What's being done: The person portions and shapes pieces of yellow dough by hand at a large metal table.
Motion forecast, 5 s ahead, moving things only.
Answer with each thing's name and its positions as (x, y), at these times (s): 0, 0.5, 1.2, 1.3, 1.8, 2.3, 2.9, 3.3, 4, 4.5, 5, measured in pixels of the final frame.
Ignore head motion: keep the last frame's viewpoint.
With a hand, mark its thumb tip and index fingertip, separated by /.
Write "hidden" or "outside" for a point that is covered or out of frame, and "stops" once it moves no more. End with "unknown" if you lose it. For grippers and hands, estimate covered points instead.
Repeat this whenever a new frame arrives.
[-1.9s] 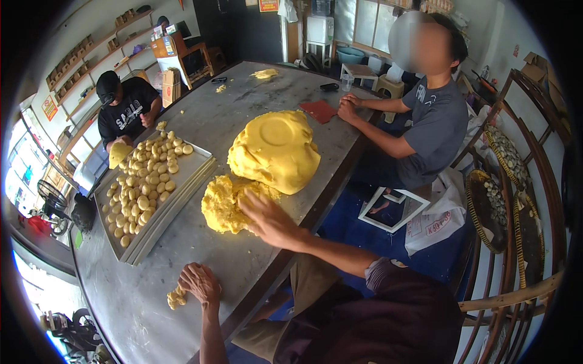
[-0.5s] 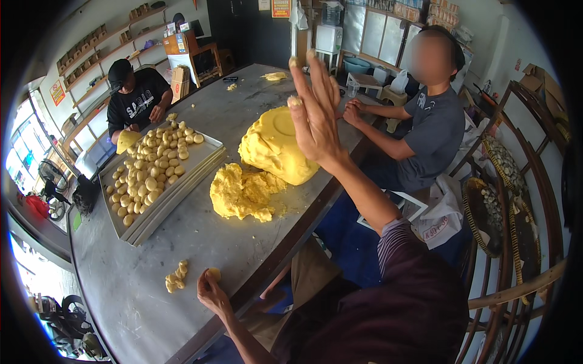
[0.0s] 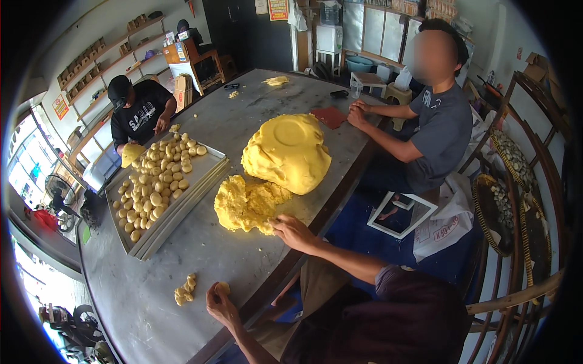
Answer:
small round dough piece: (222, 288) (221, 290) (222, 289) (222, 289) (222, 288) (243, 263) (243, 275) (250, 274) hidden hidden hidden
left hand: (217, 286)/(217, 284) (217, 286)/(216, 285) (218, 284)/(219, 284) (217, 285)/(217, 285) (217, 285)/(218, 284) (245, 262)/(238, 259) (253, 270)/(244, 270) (260, 268)/(251, 265) (245, 266)/(252, 273) (228, 280)/(240, 276) (255, 267)/(267, 260)
right hand: (276, 233)/(271, 222) (271, 235)/(271, 232) (277, 231)/(271, 223) (266, 239)/(261, 229) (274, 225)/(273, 221) (271, 250)/(263, 243) (249, 274)/(240, 269) (251, 272)/(237, 261) (260, 243)/(251, 241) (336, 189)/(329, 173) unknown

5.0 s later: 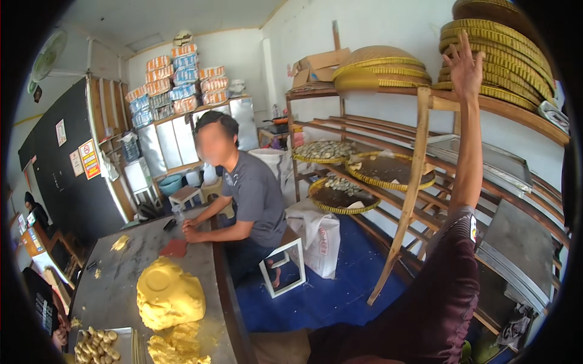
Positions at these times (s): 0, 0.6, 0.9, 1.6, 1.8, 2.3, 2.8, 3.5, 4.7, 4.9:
right hand: (483, 51)/(462, 32) outside (193, 78)/(163, 54) (116, 273)/(84, 244) (141, 297)/(130, 295) outside/(199, 360) (211, 361)/(204, 363) outside/(191, 363) outside/(205, 363) outside

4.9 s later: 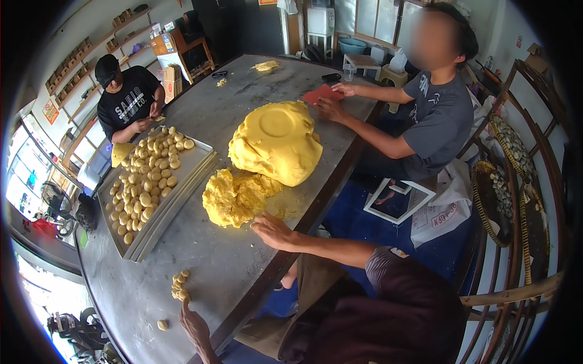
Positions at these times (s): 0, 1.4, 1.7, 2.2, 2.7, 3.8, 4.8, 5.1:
small round dough piece: hidden (230, 275) (229, 276) (242, 250) (234, 261) hidden hidden (224, 278)
left hand: (191, 312)/(186, 302) (229, 278)/(222, 275) (224, 277)/(219, 275) (239, 254)/(241, 251) (245, 264)/(237, 261) (218, 266)/(234, 265) (221, 275)/(218, 270) (202, 262)/(202, 265)
right hand: (260, 233)/(258, 232) (285, 233)/(271, 229) (254, 238)/(242, 237) (252, 253)/(240, 246) (240, 269)/(231, 266) (236, 219)/(225, 203) (258, 229)/(252, 218) (261, 226)/(255, 217)

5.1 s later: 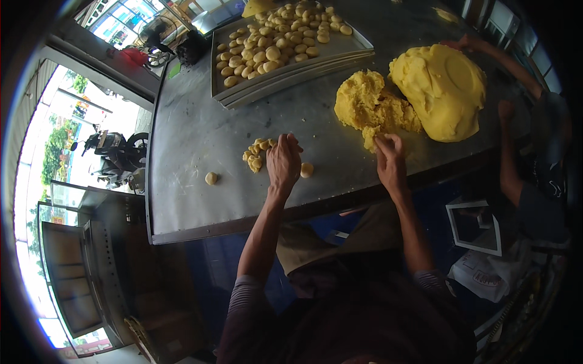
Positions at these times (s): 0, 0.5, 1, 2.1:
small round dough piece: (307, 170) (310, 183) hidden hidden
left hand: (297, 143)/(294, 145) (309, 178)/(307, 166) (273, 151)/(275, 144) (278, 155)/(276, 148)
right hand: (378, 149)/(378, 137) (374, 152)/(384, 131) (377, 151)/(377, 139) (393, 142)/(390, 130)

